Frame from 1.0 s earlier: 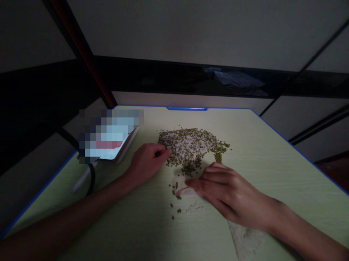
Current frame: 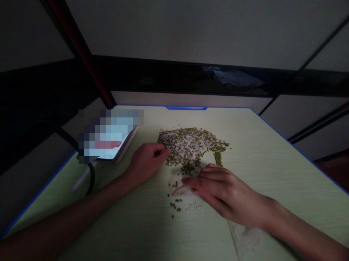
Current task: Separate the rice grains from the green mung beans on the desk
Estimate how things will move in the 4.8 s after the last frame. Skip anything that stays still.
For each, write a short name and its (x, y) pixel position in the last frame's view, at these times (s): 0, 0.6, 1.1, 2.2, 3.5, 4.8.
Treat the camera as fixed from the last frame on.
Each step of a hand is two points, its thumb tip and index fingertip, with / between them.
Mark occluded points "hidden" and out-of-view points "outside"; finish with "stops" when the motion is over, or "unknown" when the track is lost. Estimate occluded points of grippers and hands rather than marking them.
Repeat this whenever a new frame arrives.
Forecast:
pink transparent protractor: (184, 186) (190, 190) (198, 210) (209, 179) (178, 192) (190, 178)
small cluster of green mung beans: (175, 202) (175, 203) (175, 203) (175, 203) (173, 208) (165, 220)
right hand: (198, 194)/(181, 188) (209, 195)/(191, 198) (208, 215)/(207, 222) (219, 183)/(213, 180) (180, 190)/(168, 183) (199, 174)/(187, 175)

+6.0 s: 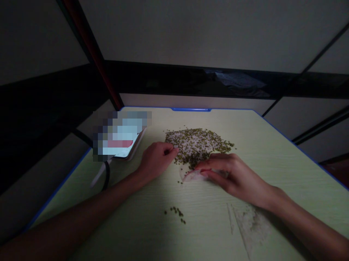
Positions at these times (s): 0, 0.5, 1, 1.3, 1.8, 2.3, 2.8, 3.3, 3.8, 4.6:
pink transparent protractor: (194, 174) (189, 176) (189, 183) (201, 199) (232, 217) (230, 233) (252, 231) (208, 163) (202, 166) (203, 164)
right hand: (203, 174)/(189, 174) (200, 180)/(183, 180) (207, 190)/(188, 193) (215, 203)/(198, 206) (250, 244)/(227, 229) (247, 260)/(227, 251) (274, 245)/(247, 239) (209, 153)/(205, 152) (206, 163)/(198, 163) (206, 163)/(197, 163)

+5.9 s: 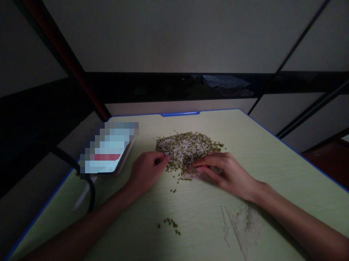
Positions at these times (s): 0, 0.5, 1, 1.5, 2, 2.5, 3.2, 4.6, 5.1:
pink transparent protractor: (195, 172) (187, 180) (198, 183) (218, 203) (189, 223) (213, 159) (203, 169) (194, 171) (190, 174)
right hand: (198, 169)/(192, 171) (190, 178)/(182, 178) (192, 173)/(186, 171) (218, 188)/(209, 187) (193, 207)/(186, 205) (217, 159)/(215, 140) (211, 171)/(199, 170) (205, 176)/(185, 174) (206, 179)/(184, 182)

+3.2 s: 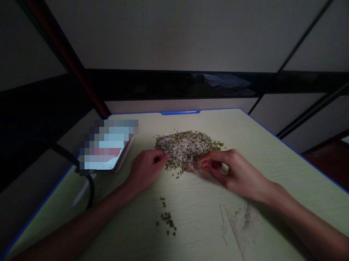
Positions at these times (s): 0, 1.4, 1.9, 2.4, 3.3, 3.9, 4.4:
pink transparent protractor: (202, 167) (193, 169) (189, 173) (190, 189) (221, 230) (251, 230) (280, 230)
small pile of white rice grains: (244, 221) (244, 221) (244, 221) (244, 221) (258, 235) (266, 244) (292, 250)
right hand: (210, 169)/(198, 168) (204, 174)/(184, 172) (205, 177)/(183, 180) (208, 191)/(192, 199) (243, 257)/(225, 249) (273, 244)/(257, 246) (329, 260)/(295, 251)

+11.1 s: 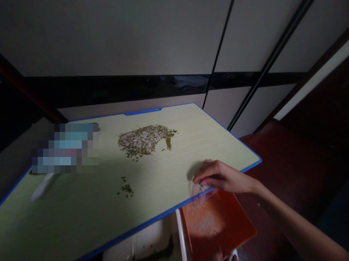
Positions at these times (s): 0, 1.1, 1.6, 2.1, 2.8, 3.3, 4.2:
pink transparent protractor: (201, 188) (200, 186) (202, 166) (181, 126) (173, 126) stops
right hand: (200, 185)/(193, 187) (201, 181)/(195, 183) (201, 160)/(194, 162) (183, 122)/(183, 121) (174, 124)/(172, 123) stops

